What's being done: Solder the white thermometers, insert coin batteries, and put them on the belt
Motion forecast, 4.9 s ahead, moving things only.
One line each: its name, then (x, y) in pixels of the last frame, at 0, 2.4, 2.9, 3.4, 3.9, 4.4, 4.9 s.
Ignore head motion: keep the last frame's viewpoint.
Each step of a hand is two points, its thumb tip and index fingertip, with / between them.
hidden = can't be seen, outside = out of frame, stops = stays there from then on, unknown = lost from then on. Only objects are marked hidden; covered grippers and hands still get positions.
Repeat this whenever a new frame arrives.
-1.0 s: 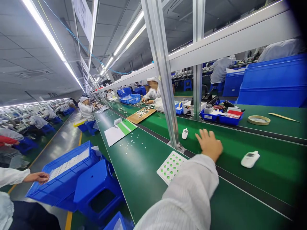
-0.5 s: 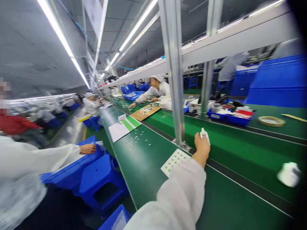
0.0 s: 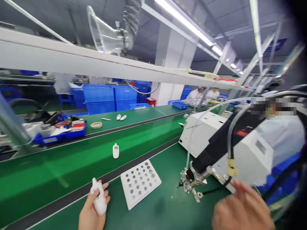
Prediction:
white thermometer: (99, 197) (108, 197) stops
black corded soldering tool: (221, 144) hidden (137, 182) (159, 169) (185, 161) stops
left hand: (100, 188)/(100, 183) (95, 188)/(109, 181) (98, 187)/(112, 181) stops

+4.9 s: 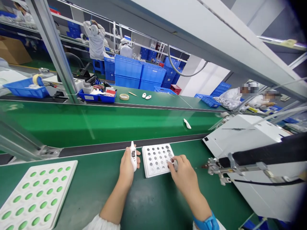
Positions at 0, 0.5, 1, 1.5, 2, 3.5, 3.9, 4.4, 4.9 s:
white thermometer: (133, 156) (134, 156) (134, 156) (135, 156) (135, 156) (142, 160) (143, 160) (143, 160) (147, 164)
silver coin battery: hidden hidden (172, 160) (172, 162) (170, 164) (143, 159) (143, 159) (144, 160) (149, 164)
left hand: (130, 146)/(136, 146) (130, 146)/(136, 145) (130, 146)/(136, 146) (130, 146)/(138, 146) (131, 146)/(138, 146) (138, 151)/(149, 151) (139, 153)/(148, 148) (138, 154)/(147, 147) (141, 158)/(150, 148)
right hand: (171, 162)/(173, 162) (171, 162)/(172, 162) (171, 161)/(174, 162) (170, 161)/(171, 161) (168, 161)/(167, 160) (145, 164)/(142, 162) (144, 163)/(142, 163) (145, 167)/(142, 164) (146, 163)/(151, 158)

